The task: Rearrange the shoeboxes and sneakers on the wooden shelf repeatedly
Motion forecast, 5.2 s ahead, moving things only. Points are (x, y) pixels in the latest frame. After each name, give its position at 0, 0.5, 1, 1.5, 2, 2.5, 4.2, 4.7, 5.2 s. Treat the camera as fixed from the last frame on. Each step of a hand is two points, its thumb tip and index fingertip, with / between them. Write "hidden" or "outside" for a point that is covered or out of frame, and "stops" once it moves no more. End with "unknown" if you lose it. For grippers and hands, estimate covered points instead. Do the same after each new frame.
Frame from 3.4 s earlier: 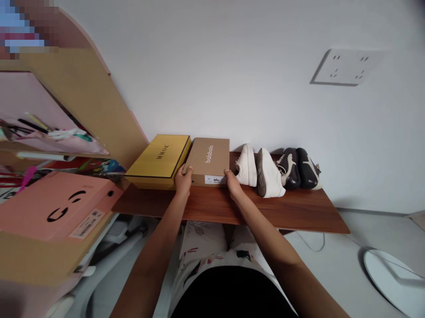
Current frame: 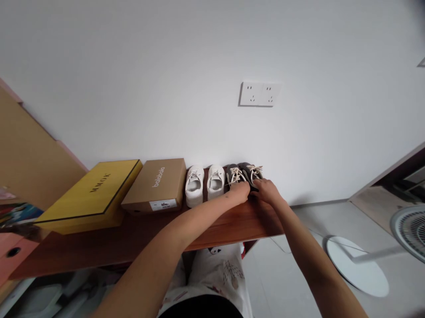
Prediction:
yellow shoebox: (95, 194) (95, 194) (95, 194) (95, 194) (96, 193) (89, 187) (101, 194) stops
white sneaker: (216, 182) (216, 182) (216, 182) (216, 182) (216, 182) (216, 182) (222, 189) stops
black sneaker with cream stripe: (236, 178) (237, 177) (238, 182) (238, 182) (238, 182) (238, 182) (238, 182) (238, 179) (244, 178)
left hand: (247, 201)/(246, 189) (248, 200)/(248, 189) (204, 251)/(206, 255) (135, 262)/(137, 254) (81, 212)/(78, 217) (86, 232)/(90, 229) unknown
right hand: (253, 194)/(254, 188) (252, 192)/(253, 188) (237, 235)/(235, 229) (187, 281)/(187, 271) (172, 195)/(170, 201) (138, 215)/(137, 204) (237, 205)/(239, 203) (260, 183)/(265, 182) (271, 183)/(276, 182)

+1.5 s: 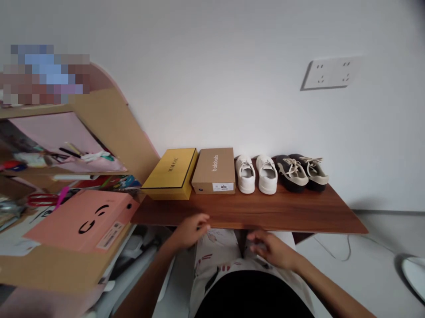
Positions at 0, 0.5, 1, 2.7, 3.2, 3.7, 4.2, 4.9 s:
white sneaker: (246, 173) (246, 173) (246, 173) hidden (255, 171) stops
white sneaker: (267, 174) (267, 174) (267, 174) (275, 176) stops
black sneaker with cream stripe: (291, 172) (291, 172) (291, 172) (291, 172) (291, 168) (301, 167) (298, 170) (298, 170)
black sneaker with cream stripe: (312, 171) (312, 171) (312, 171) (312, 171) (317, 165) (321, 166) (316, 168) (316, 168)
left hand: (208, 225)/(207, 220) (165, 183)/(163, 187) (170, 197)/(172, 196) unknown
right hand: (252, 249)/(249, 242) (228, 178)/(225, 183) (205, 190)/(203, 181) (295, 193)/(293, 192) (322, 174)/(327, 173) (336, 175)/(341, 174) (355, 188)/(355, 184) (216, 193)/(216, 194)

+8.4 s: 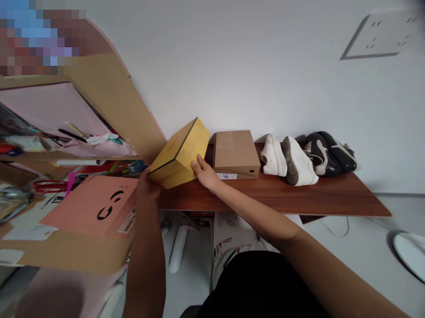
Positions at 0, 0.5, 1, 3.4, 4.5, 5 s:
brown cardboard shoebox: (236, 155) (236, 155) (236, 155) (227, 151) (237, 150) (229, 153)
left hand: (151, 169)/(157, 166) (156, 168)/(150, 162) (161, 170)/(147, 166) (219, 153)/(217, 151) (222, 169)/(220, 168) (214, 161)/(208, 157)

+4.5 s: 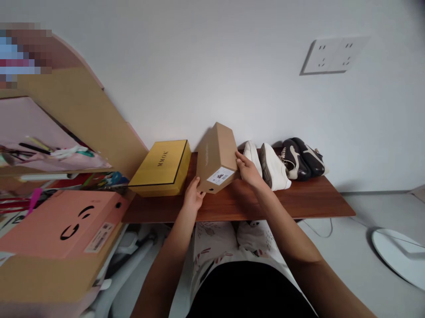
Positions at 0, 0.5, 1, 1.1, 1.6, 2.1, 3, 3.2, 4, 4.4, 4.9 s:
brown cardboard shoebox: (216, 158) (209, 161) stops
white sneaker: (251, 157) (251, 157) (251, 157) (251, 157) (251, 157) (250, 161) (246, 158) (244, 158) (242, 160) stops
white sneaker: (274, 168) (274, 168) (274, 168) (274, 168) (274, 168) (273, 168) (268, 159) (266, 159) (262, 161) stops
left hand: (200, 178)/(199, 177) (191, 171)/(185, 166) (193, 173)/(187, 168) (192, 173)/(188, 168) (206, 176)/(194, 165) (257, 175)/(245, 169) (255, 179)/(253, 170) (253, 179)/(251, 169) (255, 177)/(253, 163) (300, 177)/(289, 162) (306, 176)/(298, 169)

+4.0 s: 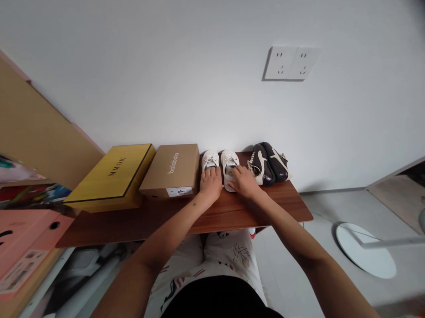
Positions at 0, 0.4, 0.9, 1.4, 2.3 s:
left hand: (222, 185)/(220, 171) (265, 185)/(256, 170) (271, 183)/(265, 176) (266, 187)/(267, 178) (264, 183)/(268, 171)
right hand: (228, 183)/(229, 175) (284, 169)/(290, 167) (277, 168)/(281, 169) (270, 177)/(274, 173) (270, 177)/(273, 172)

